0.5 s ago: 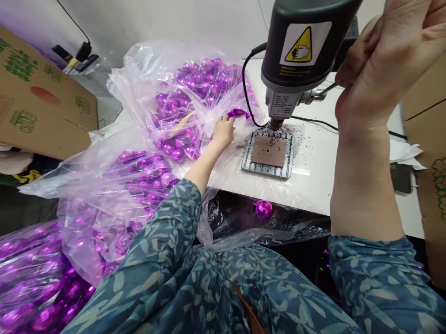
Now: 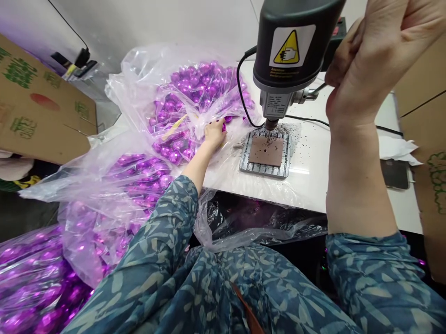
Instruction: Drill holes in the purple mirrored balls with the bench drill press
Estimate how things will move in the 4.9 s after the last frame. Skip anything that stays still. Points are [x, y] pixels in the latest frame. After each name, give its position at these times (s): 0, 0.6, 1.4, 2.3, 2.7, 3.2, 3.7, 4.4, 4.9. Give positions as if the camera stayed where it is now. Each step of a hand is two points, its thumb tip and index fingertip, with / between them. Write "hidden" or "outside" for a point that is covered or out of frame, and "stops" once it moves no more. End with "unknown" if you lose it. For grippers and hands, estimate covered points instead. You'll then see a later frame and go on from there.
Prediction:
purple mirrored ball: [223, 125] [251, 137] [268, 146] [268, 147] [268, 146] [262, 159] [253, 222] hidden hidden
purple mirrored ball: hidden [215, 144] [215, 144] [215, 144] [215, 144] [215, 144] [220, 140] [261, 142] [268, 145]
drill press feed lever: [321, 87] [320, 88] [322, 89] [314, 103] [312, 108] [321, 88] stops
left hand: [225, 132]/[226, 123] [248, 131]/[247, 125] [271, 154]/[264, 139] [273, 154]/[265, 140] [272, 154]/[265, 140] [268, 172]/[262, 155] [224, 144]/[222, 134] [263, 144]/[257, 136] [272, 154]/[264, 140]
right hand: outside/[377, 35] outside/[374, 35] outside/[376, 36] [330, 100]/[331, 130] [308, 126]/[316, 142] outside/[374, 30] outside/[370, 34] outside/[379, 39] outside/[381, 40]

